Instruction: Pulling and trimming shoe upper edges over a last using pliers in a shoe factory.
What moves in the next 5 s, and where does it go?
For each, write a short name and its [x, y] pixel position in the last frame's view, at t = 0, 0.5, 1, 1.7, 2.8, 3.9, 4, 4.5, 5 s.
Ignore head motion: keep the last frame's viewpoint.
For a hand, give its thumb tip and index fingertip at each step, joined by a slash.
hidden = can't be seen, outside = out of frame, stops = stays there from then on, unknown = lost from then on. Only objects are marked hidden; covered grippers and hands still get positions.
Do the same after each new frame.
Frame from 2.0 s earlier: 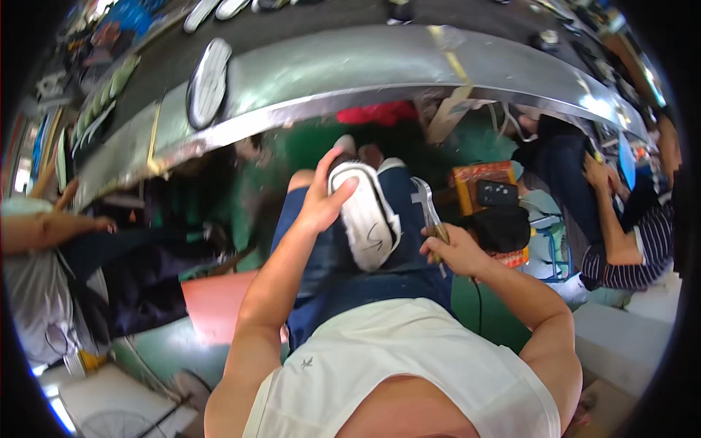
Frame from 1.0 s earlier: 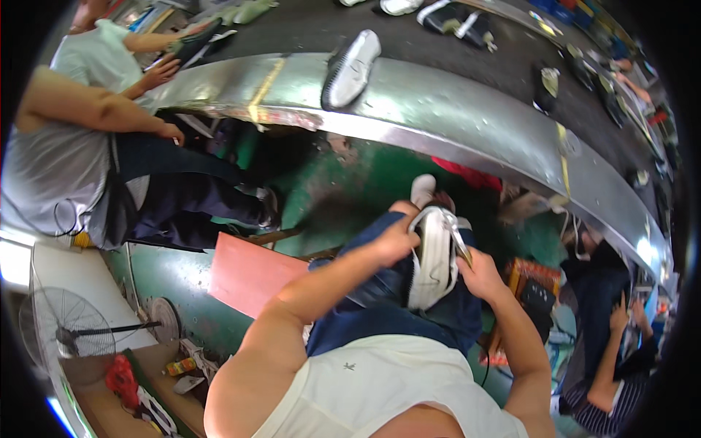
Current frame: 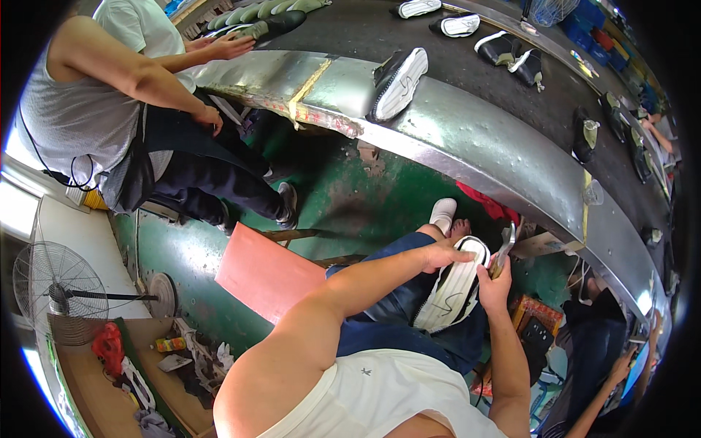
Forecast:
black leather shoe on a last with white insole: [453, 286] [464, 254] [451, 314] [457, 298] [476, 264] [448, 294] [450, 292] [456, 291] [467, 263]
metal lasting pliers: [503, 252] [434, 340] [434, 340] [434, 340] [434, 340] hidden hidden hidden [458, 329]
left hand: [475, 258]/[476, 249] [458, 282]/[450, 212] [459, 290]/[473, 287] [472, 251]/[472, 282] [460, 284]/[494, 255] [432, 331]/[450, 312] [435, 330]/[452, 312] [433, 318]/[459, 300] [466, 261]/[465, 242]
right hand: [479, 268]/[490, 259] [457, 340]/[460, 327] [467, 304]/[444, 310] [465, 316]/[478, 301] [476, 289]/[492, 243] [450, 312]/[462, 301] [451, 311]/[463, 296] [456, 305]/[475, 283] [442, 356]/[457, 335]

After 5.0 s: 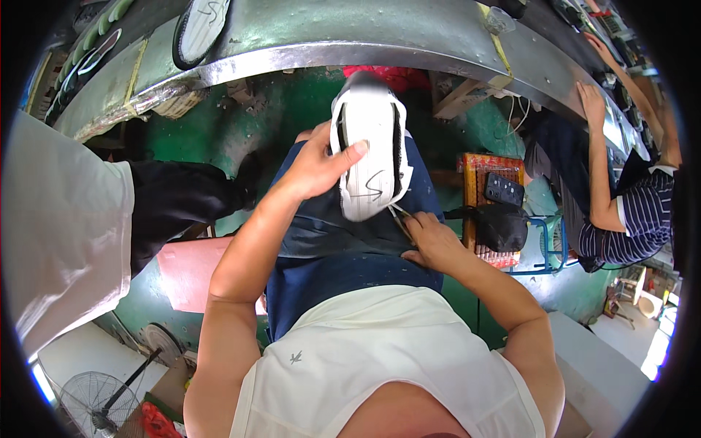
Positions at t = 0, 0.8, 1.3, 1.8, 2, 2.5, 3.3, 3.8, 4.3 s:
black leather shoe on a last with white insole: [369, 148] [380, 188] [383, 189] [383, 182] [383, 181] [386, 182] [381, 185] [381, 159] [380, 182]
metal lasting pliers: [403, 223] [438, 219] [404, 210] [402, 201] [406, 194] [417, 178] [399, 194] [437, 199] [427, 204]
left hand: [363, 147]/[357, 126] [366, 212]/[372, 169] [366, 193]/[362, 179] [357, 181]/[354, 169] [365, 185]/[359, 164] [374, 190]/[380, 160] [366, 216]/[348, 183] [359, 179]/[350, 129] [377, 185]/[378, 156]
right hand: [405, 256]/[409, 227] [437, 245]/[436, 236] [424, 218]/[425, 208] [430, 213]/[417, 187] [436, 210]/[422, 182] [427, 193]/[432, 187] [404, 202]/[412, 201] [440, 202]/[427, 211] [426, 231]/[426, 226]

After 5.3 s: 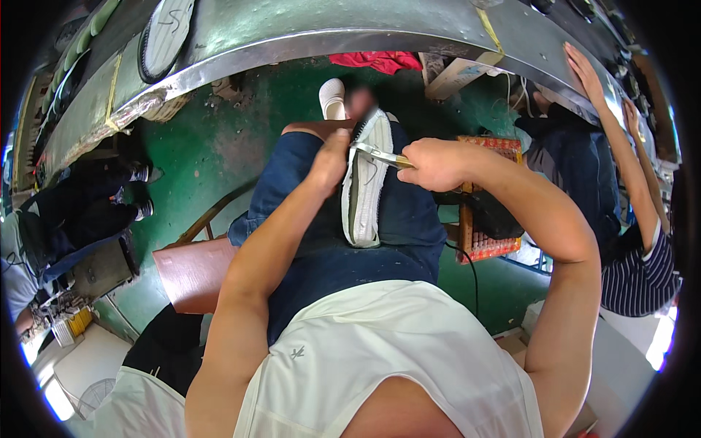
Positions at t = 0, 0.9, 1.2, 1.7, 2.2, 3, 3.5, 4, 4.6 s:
metal lasting pliers: [392, 159] [392, 174] [390, 188] [396, 140] [404, 201] [375, 209] [390, 207] [382, 207] [386, 224]
left hand: [340, 129]/[359, 139] [359, 147]/[367, 144] [366, 146]/[369, 146] [378, 147]/[374, 145] [379, 156]/[380, 154] [363, 156]/[365, 154] [374, 172]/[368, 151] [362, 169]/[360, 152] [365, 175]/[359, 156]
right hand: [404, 179]/[420, 178] [393, 183]/[387, 193] [384, 193]/[378, 204] [400, 153]/[408, 168] [417, 224]/[412, 208] [380, 226]/[383, 216] [409, 224]/[411, 212] [404, 224]/[401, 206] [393, 231]/[396, 222]

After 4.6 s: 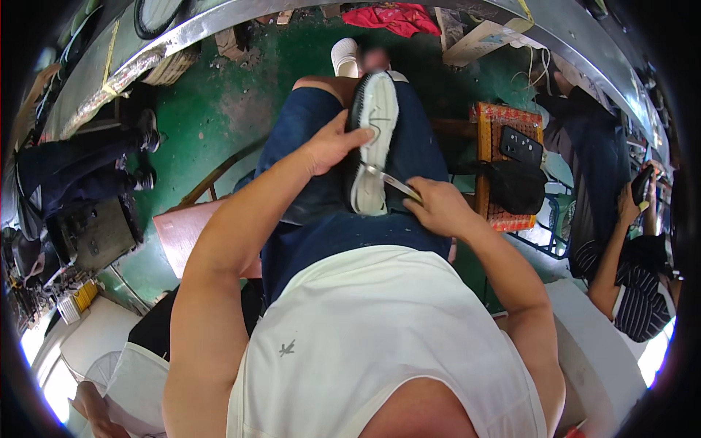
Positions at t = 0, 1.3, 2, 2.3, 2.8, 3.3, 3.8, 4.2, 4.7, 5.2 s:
black leather shoe on a last with white insole: [372, 143] [372, 135] [397, 139] [373, 135] [367, 132] [323, 33] [331, 32] [345, 61] [352, 148] [376, 158]
metal lasting pliers: [398, 185] [395, 197] [419, 133] [399, 127] [422, 94] [410, 195] stops
left hand: [375, 132]/[368, 113] [367, 164]/[345, 125] [394, 188]/[369, 127] [362, 140]/[337, 117] [361, 99]/[364, 100] [276, 30]/[342, 25] [279, 29]/[344, 28] [318, 74]/[345, 55] [367, 180]/[346, 129] [387, 180]/[365, 134]
right hand: [405, 193]/[408, 184] [423, 208]/[421, 203] [431, 133]/[437, 150] [408, 136]/[417, 153] [421, 90]/[420, 112] [415, 206]/[425, 190] [413, 170]/[420, 158] [397, 73]/[409, 27] [373, 153]/[359, 109] [395, 152]/[382, 136]

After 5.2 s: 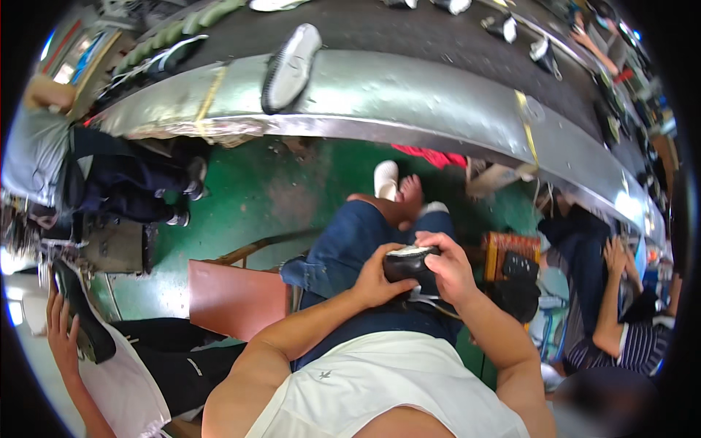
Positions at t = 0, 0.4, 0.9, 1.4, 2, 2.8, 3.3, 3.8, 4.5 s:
black leather shoe on a last with white insole: [411, 266] [379, 218] [349, 206] [368, 226] [386, 251] [388, 248] [344, 223] [274, 219] [85, 231]
metal lasting pliers: [432, 303] [432, 303] [432, 303] [434, 302] [425, 256] [419, 244] [441, 264] [441, 263] [432, 259]
left hand: [413, 284]/[403, 247] [336, 214]/[370, 186] [303, 204]/[315, 163] [361, 227]/[347, 163] [381, 194]/[398, 191] [378, 194]/[395, 191] [355, 245]/[346, 200] [212, 214]/[226, 185] [162, 228]/[115, 249]
right hand: [428, 262]/[420, 250] [431, 264]/[384, 245] [394, 258]/[411, 219] [441, 328]/[449, 304] [424, 279]/[415, 279] [414, 262]/[415, 267] [438, 279]/[434, 278] [437, 277]/[432, 274] [427, 273]/[424, 273]

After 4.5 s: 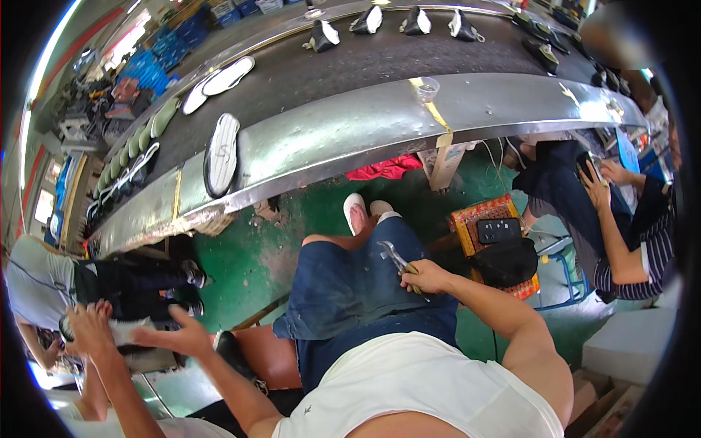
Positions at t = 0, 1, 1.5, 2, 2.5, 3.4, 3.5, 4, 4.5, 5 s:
black leather shoe on a last with white insole: [113, 332] hidden hidden [131, 402] [131, 402] [131, 402] [131, 402] [131, 402] [131, 402] hidden
metal lasting pliers: [401, 264] [410, 260] [385, 232] [340, 109] [342, 106] [348, 206] [346, 213] [350, 260] [359, 236] [379, 198]
black leather shoe on a last with white insole: [221, 154] [221, 154] [221, 154] [218, 159] [221, 165] [354, 267] [348, 270] [340, 273] [352, 269] [360, 267]
left hand: [169, 308]/[137, 328] [303, 298]/[291, 305] [279, 261]/[266, 251] [222, 186]/[208, 186] [222, 190]/[217, 187] [355, 250]/[338, 213] [345, 256]/[332, 217] [324, 248]/[321, 226] [335, 232]/[339, 215] [351, 264]/[357, 253]
right hand: [403, 277]/[402, 279] [409, 276]/[407, 279] [394, 253]/[394, 248] [366, 122]/[361, 106] [363, 119]/[362, 103] [353, 245]/[352, 216] [354, 251]/[352, 225] [365, 272]/[360, 277] [373, 255]/[377, 254] [374, 212]/[372, 218]

